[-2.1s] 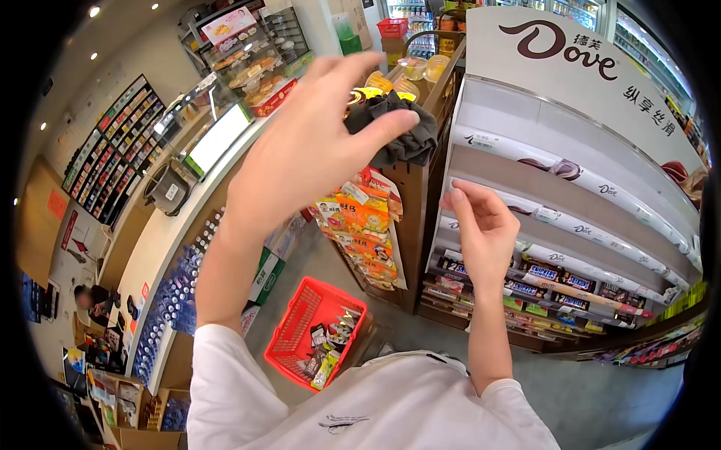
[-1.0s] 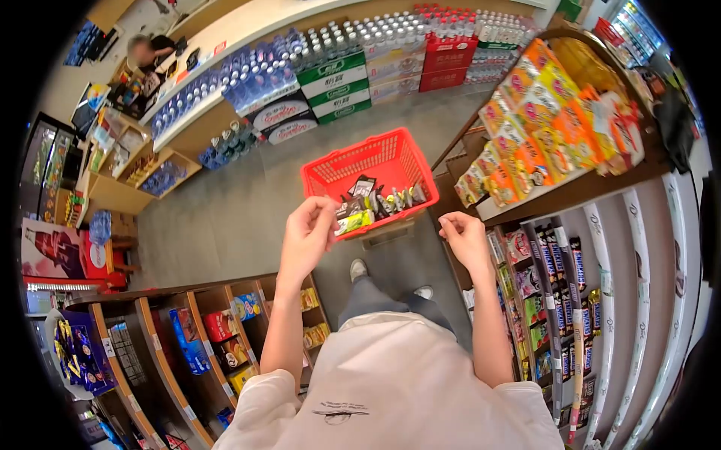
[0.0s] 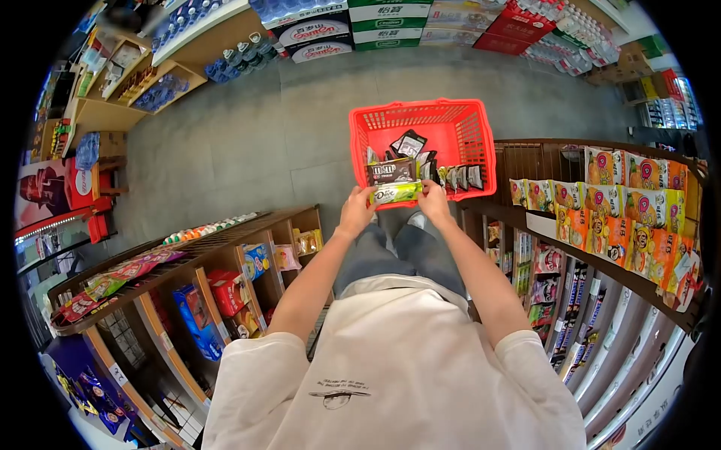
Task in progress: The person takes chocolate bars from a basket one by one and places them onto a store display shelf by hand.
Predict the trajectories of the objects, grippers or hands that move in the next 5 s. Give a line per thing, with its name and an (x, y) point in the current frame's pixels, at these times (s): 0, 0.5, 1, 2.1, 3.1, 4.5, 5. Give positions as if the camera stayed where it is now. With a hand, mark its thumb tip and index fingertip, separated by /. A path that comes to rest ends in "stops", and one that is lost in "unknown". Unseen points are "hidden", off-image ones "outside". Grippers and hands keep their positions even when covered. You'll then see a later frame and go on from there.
green Dove chocolate bar: (395, 193) (395, 192) (437, 192) (524, 345) (539, 335) (540, 333) (558, 339)
left hand: (376, 204)/(374, 189) (375, 209)/(371, 199) (408, 172)/(417, 172) (528, 341)/(533, 331) (547, 324)/(550, 319) (551, 314)/(555, 310) (564, 336)/(571, 324)
right hand: (418, 193)/(421, 183) (421, 202)/(422, 197) (479, 199)/(471, 198) (533, 368)/(530, 359) (538, 365)/(542, 355) (536, 367)/(543, 359) (555, 369)/(558, 363)

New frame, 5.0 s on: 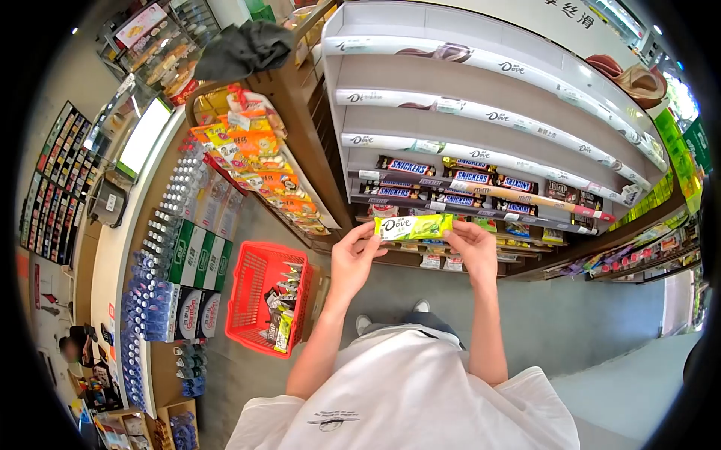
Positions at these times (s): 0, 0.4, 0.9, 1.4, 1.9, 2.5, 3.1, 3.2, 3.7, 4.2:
green Dove chocolate bar: (413, 227) (442, 143) (442, 135) stops
green Dove chocolate bar: (284, 330) (284, 330) (284, 330) (284, 330) (284, 330) (284, 330) (283, 331) (284, 330) (286, 330) (271, 337)
left hand: (378, 238)/(376, 223) (421, 175)/(415, 143) (426, 150)/(417, 122) (435, 155)/(429, 128) (324, 264)/(327, 269) (275, 365)/(276, 361) (278, 351)/(273, 349) (279, 349)/(274, 347) (282, 346)/(276, 346) (259, 352)/(259, 351)
right hand: (447, 234)/(449, 224) (471, 175)/(481, 155) (465, 152)/(479, 132) (462, 154)/(473, 132) (380, 229)/(386, 239) (277, 321)/(278, 317) (278, 325)/(267, 320) (282, 326)/(272, 321) (287, 322)/(279, 319) (272, 326)/(273, 323)

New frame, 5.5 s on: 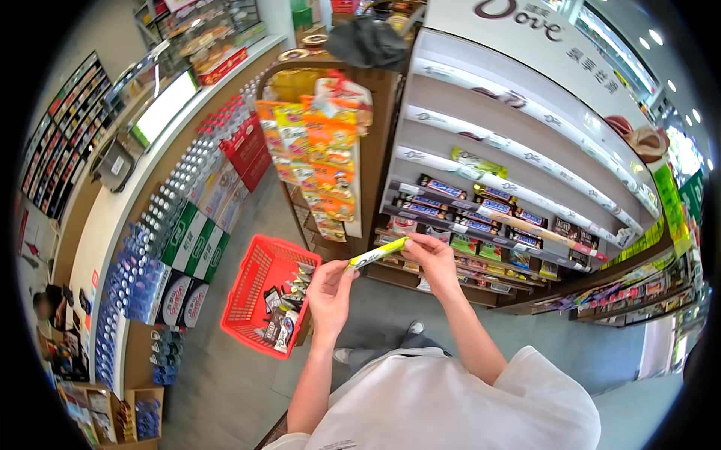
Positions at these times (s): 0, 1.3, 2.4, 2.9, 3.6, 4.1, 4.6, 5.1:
green Dove chocolate bar: (377, 253) (481, 162) (483, 152) stops
brown M&M's packet: (274, 327) (274, 327) (274, 327) (274, 327) (274, 327) (274, 321) (271, 321) (234, 309)
left hand: (351, 272)/(347, 264) (476, 164)/(466, 144) (388, 298)/(391, 298) (308, 361)/(308, 356) (290, 364)/(292, 364) (269, 328)/(263, 322) (269, 338)/(270, 335) (223, 324)/(227, 318)
right hand: (409, 244)/(406, 235) (497, 172)/(496, 166) (421, 259)/(417, 261) (331, 322)/(332, 321) (275, 316)/(275, 310) (278, 317)/(276, 308) (276, 316)/(275, 312) (230, 290)/(232, 293)

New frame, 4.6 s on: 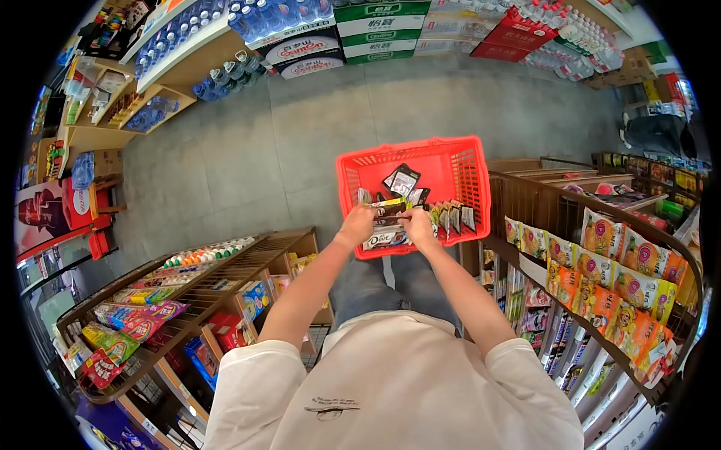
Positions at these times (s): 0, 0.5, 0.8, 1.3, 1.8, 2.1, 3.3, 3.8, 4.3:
brown M&M's packet: (389, 211) (400, 210) (401, 220) (464, 250) (480, 344) (478, 380) (471, 436) (478, 429) (493, 424)
left hand: (368, 223)/(371, 220) (370, 212)/(380, 207) (364, 222)/(380, 212) (428, 235)/(444, 232) (468, 321)/(468, 327) (480, 362)/(477, 367) (473, 440)/(473, 435) (482, 431)/(481, 428) (498, 427)/(495, 425)
right hand: (401, 220)/(403, 214) (427, 198)/(418, 194) (428, 210)/(418, 210) (507, 256)/(483, 255) (497, 366)/(488, 356) (487, 400)/(477, 394) (465, 446)/(466, 441) (474, 439)/(472, 434) (489, 436)/(489, 431)

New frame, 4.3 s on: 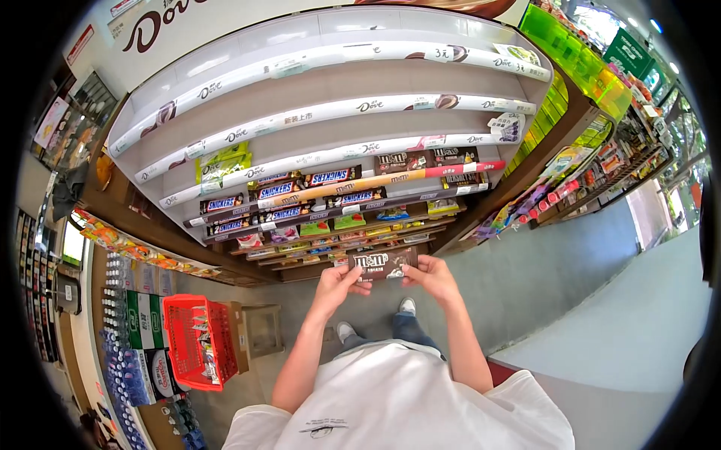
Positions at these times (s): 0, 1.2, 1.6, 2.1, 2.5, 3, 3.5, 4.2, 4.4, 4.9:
brown M&M's packet: (383, 264) (432, 126) stops
left hand: (360, 269)/(368, 270) (419, 138)/(412, 120) (425, 142)/(417, 129) (449, 190)/(447, 186) (360, 275)/(364, 286) (233, 410)/(237, 406) (209, 411)/(211, 408) (201, 382)/(205, 383) (200, 377)/(200, 376) (207, 372)/(207, 369)
right hand: (404, 267)/(402, 266) (465, 126)/(467, 121) (474, 132)/(474, 125) (493, 176)/(490, 173) (435, 205)/(429, 205) (246, 359)/(250, 354) (189, 367)/(198, 365) (186, 353)/(186, 355) (185, 359)/(186, 357) (200, 359)/(198, 357)

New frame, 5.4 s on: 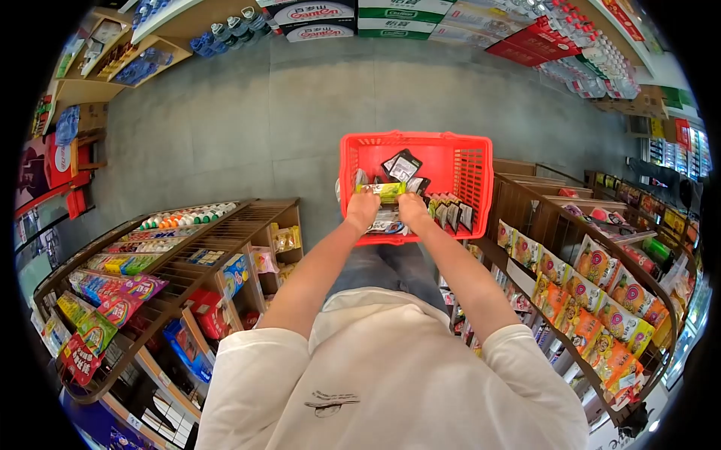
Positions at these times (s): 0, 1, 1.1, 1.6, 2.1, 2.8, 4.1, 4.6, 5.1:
brown M&M's packet: (386, 202) (427, 211) (429, 216) (463, 282) (445, 350) (432, 423) (494, 445) (507, 442) (508, 442)
left hand: (368, 206)/(370, 202) (400, 206)/(402, 203) (405, 212)/(406, 209) (447, 269)/(449, 265) (428, 349)/(441, 345) (434, 428)/(434, 423) (496, 449)/(500, 445) (509, 445)/(514, 441) (509, 441)/(512, 440)
right hand: (402, 207)/(399, 206) (459, 213)/(453, 209) (462, 220)/(456, 216) (485, 301)/(482, 291) (451, 364)/(458, 359) (428, 431)/(429, 426) outside/(485, 449) (496, 448)/(499, 446) (494, 444)/(500, 447)

